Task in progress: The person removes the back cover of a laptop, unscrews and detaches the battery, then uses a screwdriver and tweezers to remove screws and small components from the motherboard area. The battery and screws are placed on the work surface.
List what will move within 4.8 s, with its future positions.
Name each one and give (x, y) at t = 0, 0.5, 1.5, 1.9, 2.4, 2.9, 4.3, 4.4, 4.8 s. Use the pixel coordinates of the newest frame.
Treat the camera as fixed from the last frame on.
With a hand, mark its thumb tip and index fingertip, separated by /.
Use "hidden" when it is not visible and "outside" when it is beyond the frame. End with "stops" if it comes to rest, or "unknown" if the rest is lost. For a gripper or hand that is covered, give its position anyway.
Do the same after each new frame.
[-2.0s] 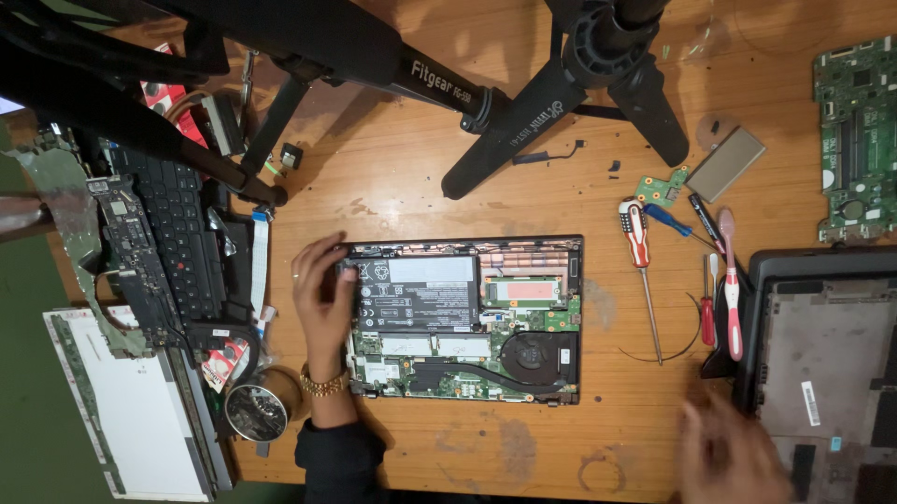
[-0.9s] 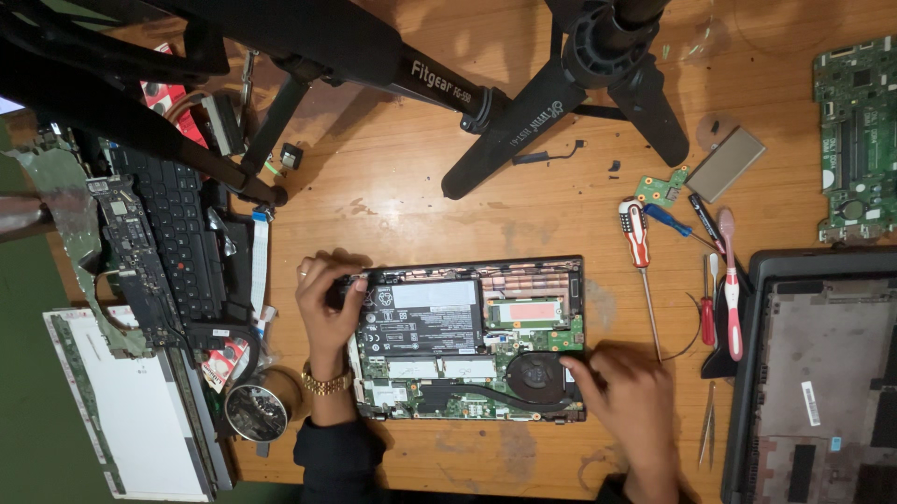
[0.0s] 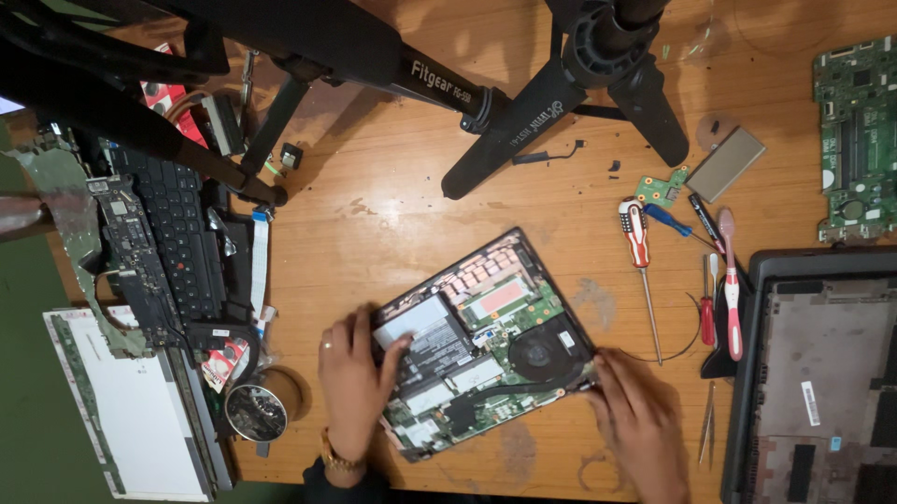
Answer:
open black laptop with exposed motherboard: (474, 344) (474, 384) (470, 313) (464, 297) stops
long screwdriver with stars-and-stripes handle: (642, 263) (642, 263) (642, 263) (642, 263) (642, 263) (675, 275) (603, 396) (603, 393) (606, 389)
left hand: (406, 338)/(366, 307) (452, 465)/(423, 431) (516, 470)/(515, 412) (493, 455)/(499, 397) (542, 398)/(541, 349) (559, 373)/(541, 306) (561, 363)/(549, 310) (567, 359)/(563, 320) (567, 341)/(575, 334)
right hand: (586, 395)/(601, 362) (505, 336)/(536, 295) (554, 418)/(583, 370) (568, 402)/(604, 357) (645, 317)/(665, 309) (663, 316)/(666, 314) (563, 357)/(567, 346) (565, 355)/(574, 343) (572, 356)/(577, 344)

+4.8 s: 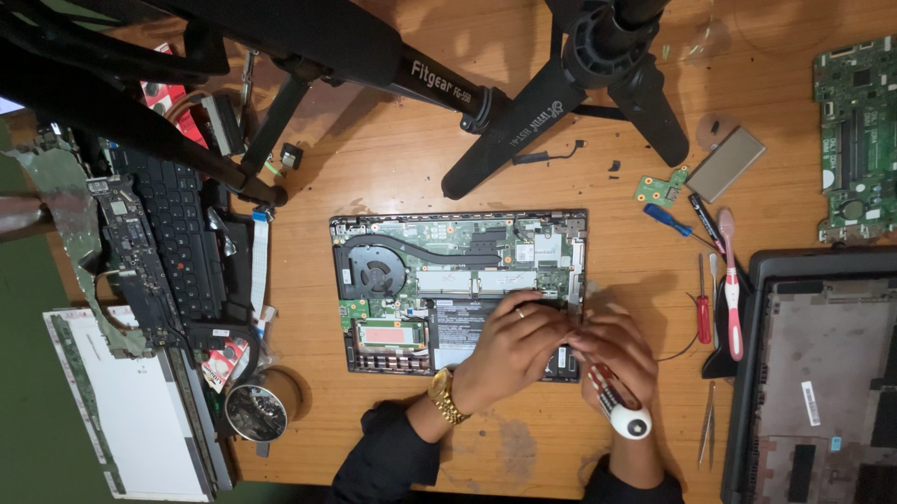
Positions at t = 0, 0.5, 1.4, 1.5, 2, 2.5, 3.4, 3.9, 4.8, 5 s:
long screwdriver with stars-and-stripes handle: (603, 385) (600, 390) (578, 405) (582, 400) (604, 408) (603, 394) (621, 398) (616, 401) (613, 400) (630, 401)
right hand: (568, 352)/(573, 340) (564, 357)/(575, 346) (561, 363)/(571, 355) (561, 360)/(570, 350) (577, 377)/(579, 350) (581, 375)/(597, 350) (601, 385)/(633, 366) (600, 400)/(620, 376) (576, 385)/(584, 367) (598, 389)/(608, 373)

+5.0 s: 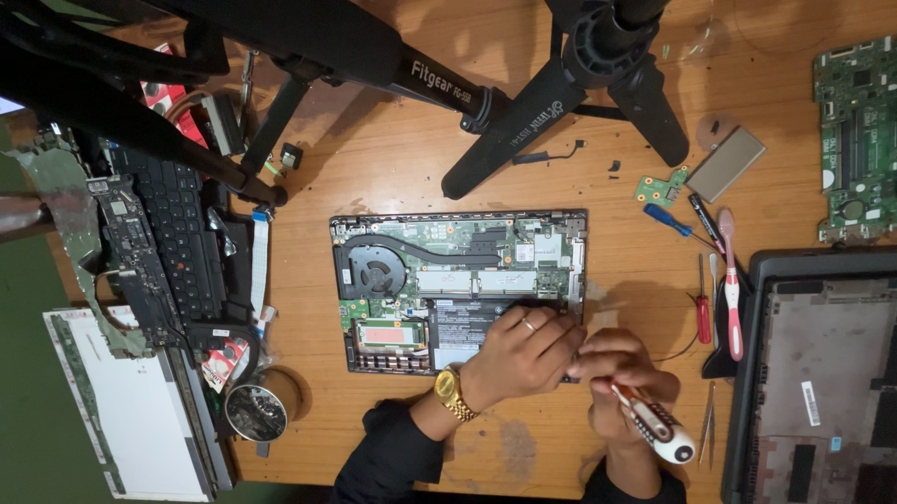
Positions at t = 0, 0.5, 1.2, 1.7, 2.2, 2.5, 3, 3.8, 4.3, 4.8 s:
long screwdriver with stars-and-stripes handle: (631, 402) (623, 407) (619, 406) (614, 412) (600, 407) (604, 400) (605, 396) (604, 396) (612, 402) (731, 426)
left hand: (568, 348)/(573, 331) (565, 344)/(569, 337) (566, 345)/(573, 338) (569, 348)/(572, 336) (567, 346)/(573, 334) (570, 344)/(572, 336) (574, 342)/(567, 336) (578, 343)/(574, 334) (576, 345)/(567, 337) (550, 322)/(560, 318)
right hand: (599, 390)/(609, 374) (576, 387)/(624, 380) (602, 397)/(641, 382) (607, 406)/(612, 383) (610, 408)/(614, 378) (602, 388)/(613, 362) (597, 381)/(603, 365) (587, 404)/(600, 373) (595, 395)/(595, 376) (703, 428)/(732, 380)

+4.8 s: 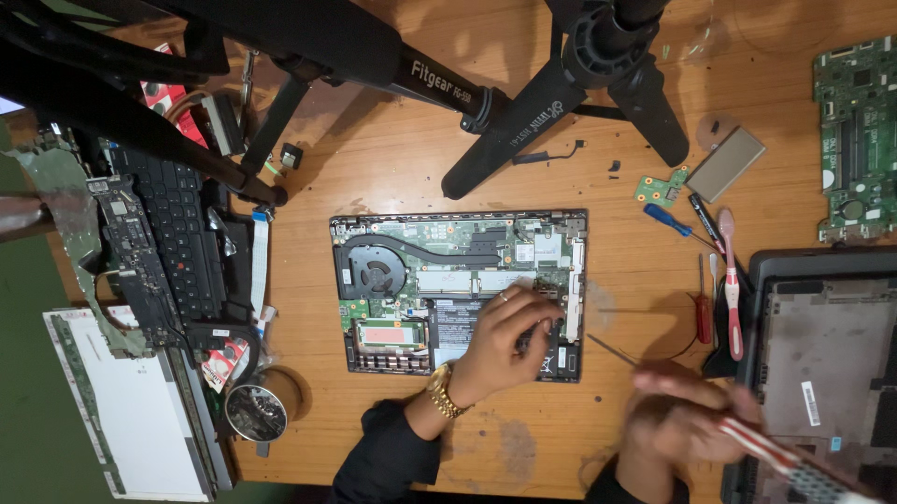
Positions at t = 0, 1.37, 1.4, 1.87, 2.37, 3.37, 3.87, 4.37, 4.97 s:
long screwdriver with stars-and-stripes handle: (729, 427) (642, 434) (630, 433) (608, 447) (553, 459) (533, 464) (653, 476) (662, 457) (541, 443)
left hand: (549, 323)/(558, 319) (507, 339)/(519, 341) (505, 340)/(516, 342) (505, 339)/(519, 343) (503, 354)/(523, 361) (521, 405)/(513, 396) (512, 398)/(499, 390) (475, 377)/(450, 308) (412, 348)/(412, 335)
right hand: (701, 429)/(730, 381) (613, 419)/(609, 402) (594, 418)/(597, 402) (555, 429)/(573, 422) (522, 424)/(541, 422) (518, 455)/(521, 440) (620, 467)/(631, 458) (636, 462)/(650, 440) (512, 449)/(519, 422)

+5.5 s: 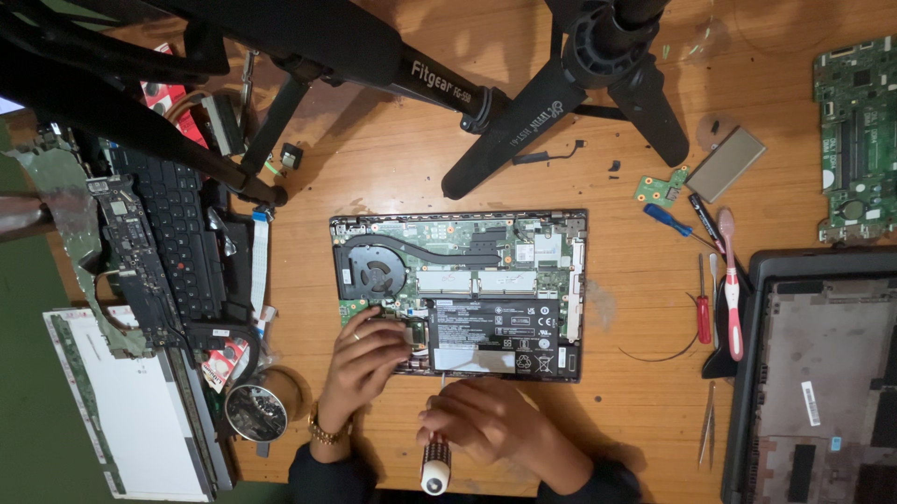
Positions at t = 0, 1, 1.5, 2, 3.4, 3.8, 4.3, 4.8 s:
long screwdriver with stars-and-stripes handle: (439, 438) (445, 454) (431, 441) (433, 445) (474, 429) (448, 396) (434, 408) (405, 381)
left hand: (409, 359)/(410, 353) (443, 393)/(445, 383) (448, 396)/(448, 382) (449, 397)/(445, 383) (377, 332)/(378, 328) (378, 329)/(379, 324) (381, 328)/(382, 322) (399, 335)/(399, 323)
right hand: (418, 435)/(436, 417) (435, 446)/(440, 425) (430, 439)/(433, 423) (430, 447)/(424, 429) (467, 435)/(490, 433) (446, 396)/(469, 394) (426, 401)/(450, 401) (414, 359)/(400, 355)

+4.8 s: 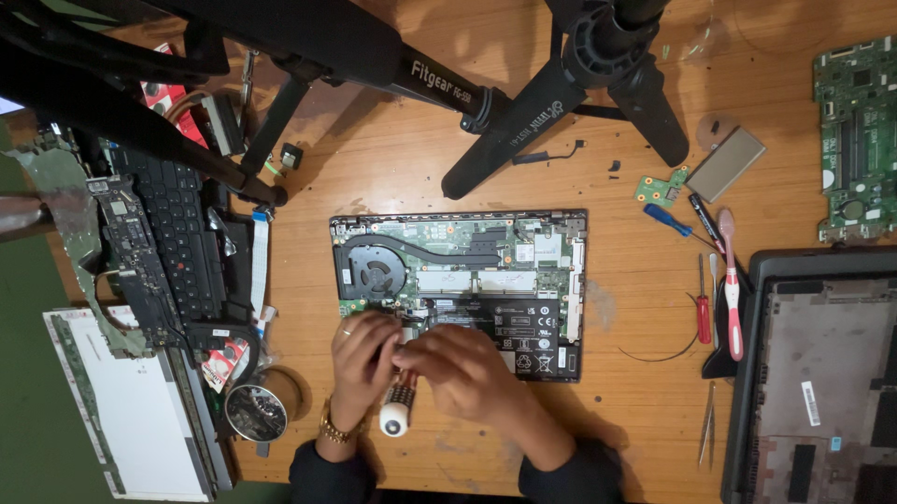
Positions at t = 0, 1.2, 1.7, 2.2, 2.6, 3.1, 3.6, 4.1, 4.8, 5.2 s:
long screwdriver with stars-and-stripes handle: (406, 379) (386, 395) (378, 390) (515, 328) (636, 305) (636, 311) (528, 359) (500, 369) (474, 373) (459, 374)
left hand: (400, 333)/(400, 321) (422, 348)/(426, 323) (423, 338)/(418, 323) (441, 325)/(416, 301) (431, 320)/(422, 303) (429, 321)/(420, 303) (430, 321)/(420, 304) (430, 320)/(420, 302) (488, 328)/(478, 308) (486, 335)/(480, 313)
right hand: (415, 357)/(402, 353) (392, 375)/(384, 371) (394, 356)/(389, 361) (526, 365)/(526, 350) (642, 337)/(646, 332) (613, 327)/(620, 318) (512, 359)/(499, 336) (471, 337)/(484, 336) (459, 355)/(472, 349) (454, 361)/(461, 354)

